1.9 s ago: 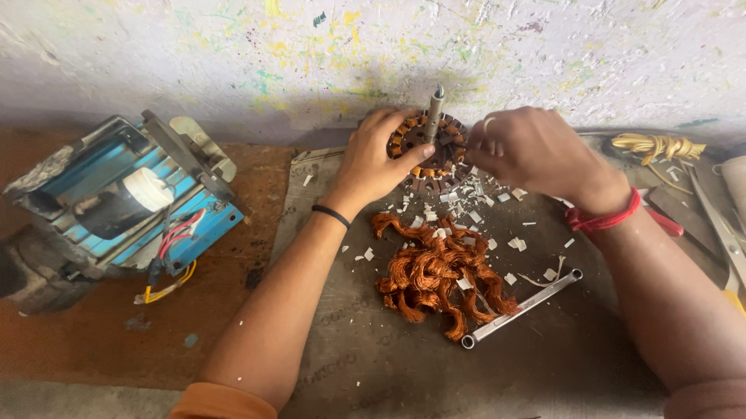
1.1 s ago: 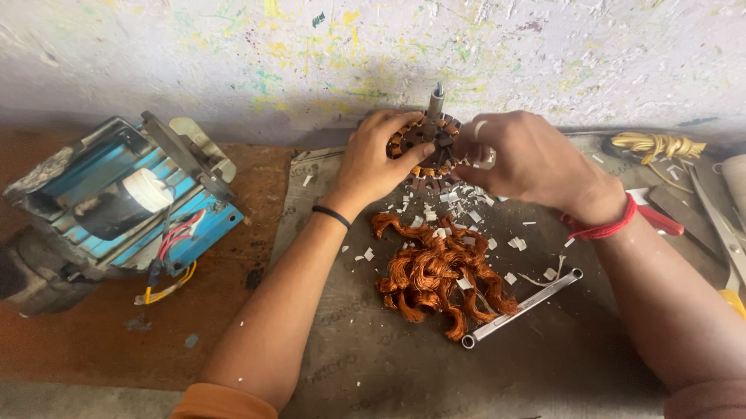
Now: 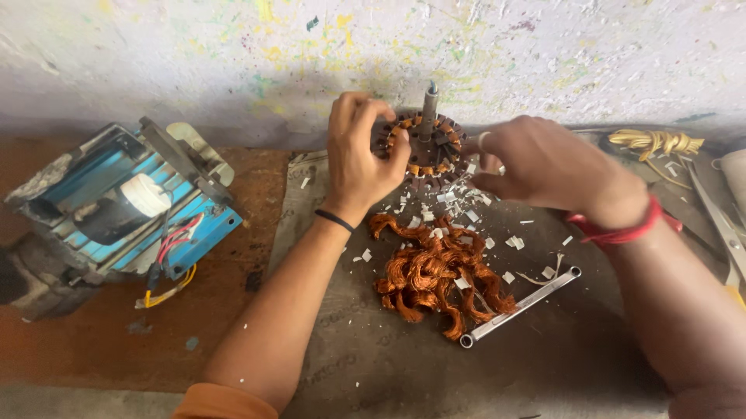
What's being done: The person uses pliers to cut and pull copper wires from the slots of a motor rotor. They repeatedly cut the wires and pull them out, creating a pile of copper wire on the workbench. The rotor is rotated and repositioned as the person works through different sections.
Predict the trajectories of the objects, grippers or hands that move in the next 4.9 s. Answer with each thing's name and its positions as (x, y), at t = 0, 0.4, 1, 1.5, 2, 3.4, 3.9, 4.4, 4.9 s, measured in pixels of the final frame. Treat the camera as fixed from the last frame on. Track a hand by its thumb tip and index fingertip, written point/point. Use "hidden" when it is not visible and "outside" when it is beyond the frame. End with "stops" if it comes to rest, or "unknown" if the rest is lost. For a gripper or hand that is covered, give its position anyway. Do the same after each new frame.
round motor rotor with copper windings and shaft: (424, 149) (429, 141) (432, 153) (430, 158) (435, 149) (449, 146) stops
red-handled cutting pliers: (659, 216) (659, 216) (659, 216) (596, 224) (693, 154) (521, 221) (536, 216) (590, 177) (556, 219)
left hand: (402, 130)/(389, 122) (443, 155)/(391, 85) (436, 175)/(423, 124) (426, 169)/(426, 128) (459, 176)/(429, 127) (466, 148)/(448, 121) (461, 148)/(450, 112) (445, 155)/(448, 130) (444, 149)/(447, 128)
right hand: (477, 179)/(466, 163) (458, 165)/(451, 137) (492, 144)/(475, 121) (588, 238)/(578, 214) (609, 135)/(562, 131) (519, 241)/(467, 207) (506, 200)/(479, 203) (542, 197)/(544, 154) (558, 235)/(508, 193)

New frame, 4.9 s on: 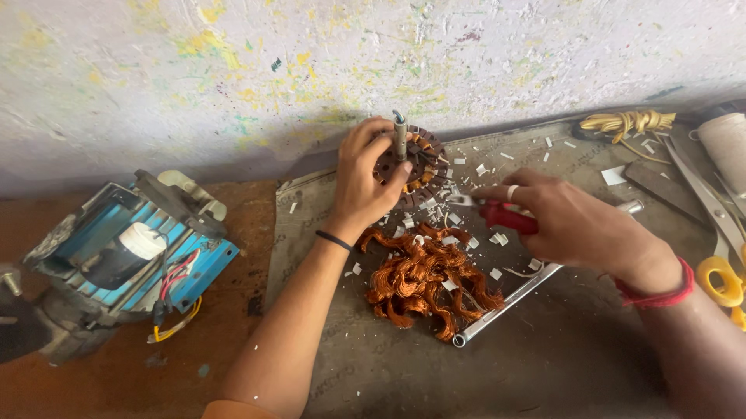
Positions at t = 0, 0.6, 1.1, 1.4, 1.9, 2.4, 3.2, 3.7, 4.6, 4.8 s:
round motor rotor with copper windings and shaft: (409, 163) (409, 168) (408, 170) (405, 171) (409, 174) (412, 174) (414, 172) (420, 176) (415, 186) (415, 185)
red-handled cutting pliers: (495, 213) (542, 202) stops
left hand: (407, 164)/(406, 144) (407, 158)/(402, 156) (411, 160)/(403, 149) (411, 162)/(406, 150) (414, 175)/(412, 165) (428, 183)/(418, 174) (422, 165)/(409, 175) (399, 154)/(394, 168) (377, 143)/(380, 148) (368, 139)/(375, 147)
right hand: (518, 228)/(467, 195) (454, 214)/(457, 170) (435, 225)/(445, 177) (413, 217)/(416, 177) (450, 171)/(447, 163) (426, 208)/(437, 168) (449, 178)/(448, 155) (462, 165)/(449, 161) (457, 173)/(457, 162) (459, 171)/(458, 163)

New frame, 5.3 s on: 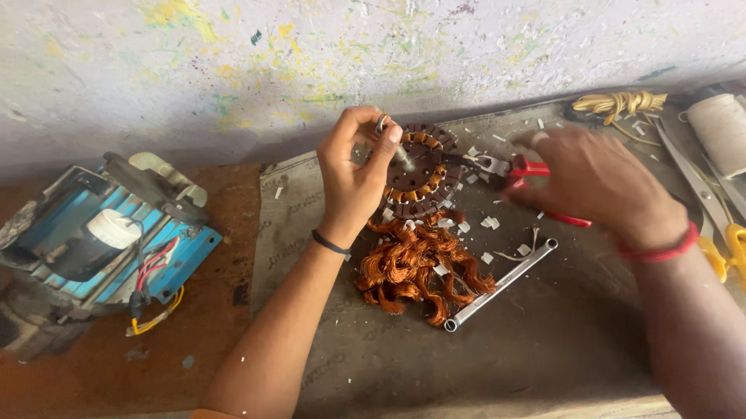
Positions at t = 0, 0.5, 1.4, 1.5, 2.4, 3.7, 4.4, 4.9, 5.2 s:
round motor rotor with copper windings and shaft: (414, 169) (416, 168) (410, 146) (417, 145) (412, 146) (406, 150) (399, 147) (390, 134) (387, 137)
red-handled cutting pliers: (519, 175) (542, 128) (478, 206) (477, 200) (467, 193) (455, 189) (464, 184) (535, 173) (528, 202)
left hand: (397, 128)/(390, 123) (411, 162)/(388, 125) (429, 164)/(389, 102) (432, 164)/(394, 101) (435, 167)/(393, 104) (429, 174)/(384, 106) (425, 171)/(376, 103) (402, 147)/(357, 97) (399, 145)/(357, 101)
right hand: (509, 194)/(519, 142) (549, 156)/(551, 134) (486, 223)/(484, 229) (483, 222)/(487, 230) (476, 219)/(482, 216) (472, 202)/(465, 193) (490, 202)/(487, 202) (562, 189)/(559, 176) (483, 186)/(488, 143)

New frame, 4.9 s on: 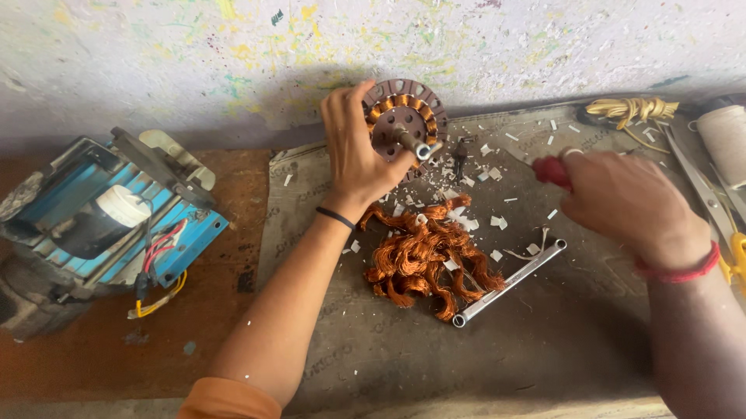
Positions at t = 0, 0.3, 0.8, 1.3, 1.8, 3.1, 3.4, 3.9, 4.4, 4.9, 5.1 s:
round motor rotor with copper windings and shaft: (402, 126) (397, 129) (392, 131) (395, 134) (402, 139) stops
red-handled cutting pliers: (548, 170) (545, 195) stops
left hand: (413, 139)/(371, 87) (410, 138)/(370, 91) (413, 136)/(365, 93) (418, 145)/(374, 94) (419, 161)/(386, 91) (422, 150)/(412, 104) (424, 147)/(410, 135) stops
right hand: (570, 188)/(567, 176) (495, 182)/(500, 138) (480, 151)/(458, 151) (480, 136)/(475, 105) (428, 96)/(428, 100) (436, 119)/(427, 108) (445, 122)/(441, 111) (449, 106)/(436, 100) (434, 114)/(423, 104) (442, 105)/(436, 104) (444, 104)/(431, 105)

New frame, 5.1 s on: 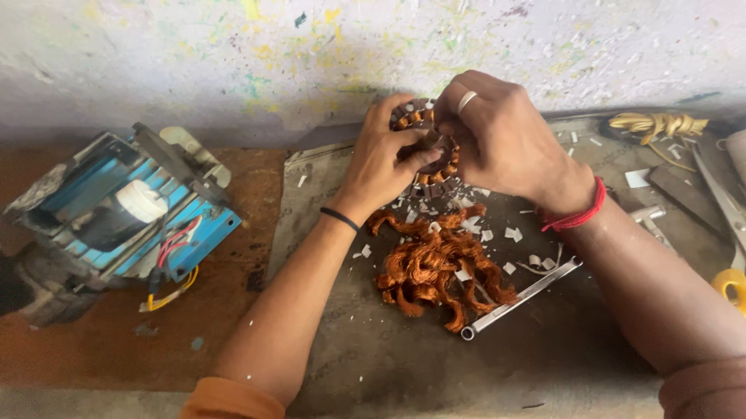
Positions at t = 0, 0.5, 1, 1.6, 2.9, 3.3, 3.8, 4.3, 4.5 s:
round motor rotor with copper windings and shaft: (424, 147) (437, 153) (438, 148) (440, 163) (442, 147) (443, 151) (474, 115) (427, 143) (429, 139)
bundle of thin lead wires: hidden (432, 111) (435, 105) hidden (568, 182) stops
left hand: (439, 159)/(430, 147) (445, 153)/(425, 137) (435, 146)/(431, 117) (448, 146)/(450, 136) (425, 127)/(433, 113) (430, 134)/(434, 119) (427, 121)/(421, 111) (397, 117)/(402, 103) (412, 130)/(411, 111)
right hand: (468, 116)/(454, 117) (450, 107)/(443, 105) (442, 107)/(436, 98) (479, 109)/(459, 106) (566, 154)/(550, 123) (460, 139)/(470, 146) (484, 107)/(504, 83) (437, 124)/(447, 111) (480, 84)/(487, 80)

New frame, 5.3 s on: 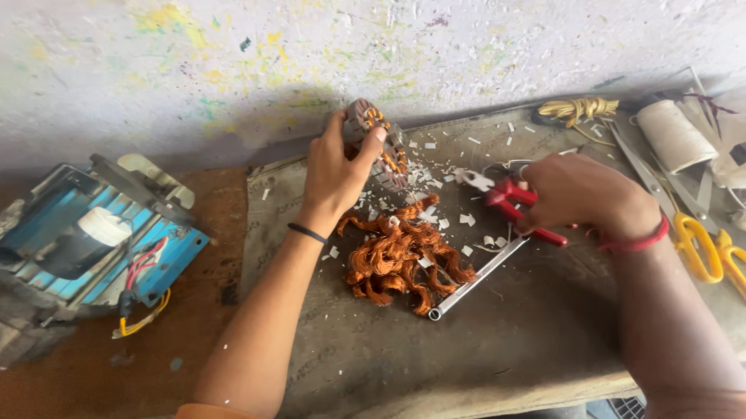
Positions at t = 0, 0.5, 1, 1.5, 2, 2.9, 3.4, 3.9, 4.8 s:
round motor rotor with copper windings and shaft: (377, 144) (382, 146) (382, 148) (384, 159) (350, 127) (360, 121) (365, 115) (367, 120) (356, 111)
red-handled cutting pliers: (508, 200) (497, 170) (444, 187) (448, 172) (425, 204) (415, 208) (427, 201) (430, 203) (423, 197)
left hand: (380, 131)/(366, 126) (375, 135)/(375, 118) (373, 143)/(372, 118) (370, 134)/(365, 178) (317, 115)/(334, 148) (331, 121)/(352, 146) (330, 116)/(358, 125) (345, 109)/(388, 127) (350, 130)/(387, 123)
right hand: (522, 231)/(533, 201) (525, 185)/(479, 181) (474, 217)/(426, 186) (473, 215)/(424, 179) (459, 232)/(413, 206) (449, 239)/(412, 216) (428, 241)/(421, 227) (441, 245)/(430, 238) (414, 235)/(426, 234)

